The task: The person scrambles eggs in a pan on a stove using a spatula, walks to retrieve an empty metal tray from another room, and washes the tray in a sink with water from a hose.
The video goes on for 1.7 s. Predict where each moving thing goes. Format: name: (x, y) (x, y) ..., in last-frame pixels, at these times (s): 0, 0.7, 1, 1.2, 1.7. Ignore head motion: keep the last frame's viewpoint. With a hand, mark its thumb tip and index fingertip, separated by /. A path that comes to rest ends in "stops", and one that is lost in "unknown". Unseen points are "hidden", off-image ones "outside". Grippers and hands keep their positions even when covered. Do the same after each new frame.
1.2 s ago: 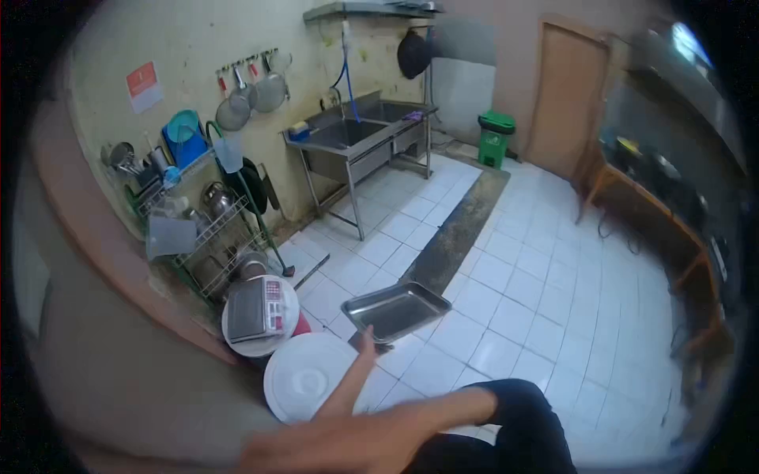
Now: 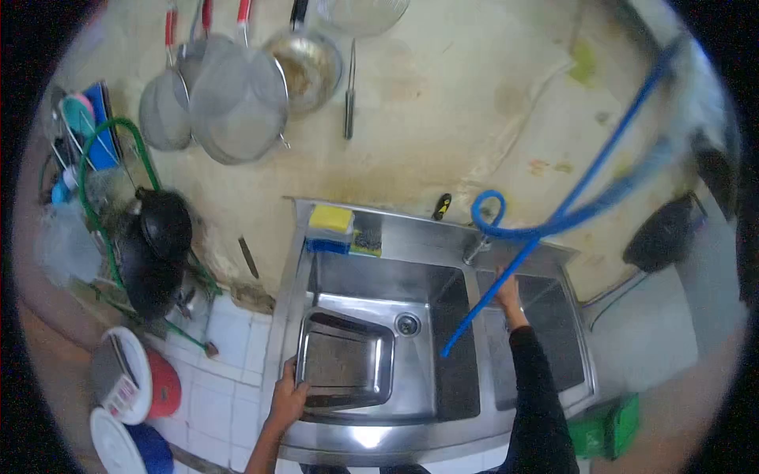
rectangular metal tray: (345, 360) (382, 357) (385, 358) (388, 362) (402, 367)
blue water hose: (522, 255) (522, 255) (522, 255) (508, 252) (485, 251)
left hand: (306, 383)/(296, 358) (377, 379)/(353, 372) (373, 378)/(351, 366) (366, 372)/(353, 357) (365, 350)/(362, 354)
right hand: (495, 277)/(498, 266) (485, 278)/(487, 258) (461, 338)/(463, 312) (420, 333)/(414, 336) (387, 337)/(379, 343)

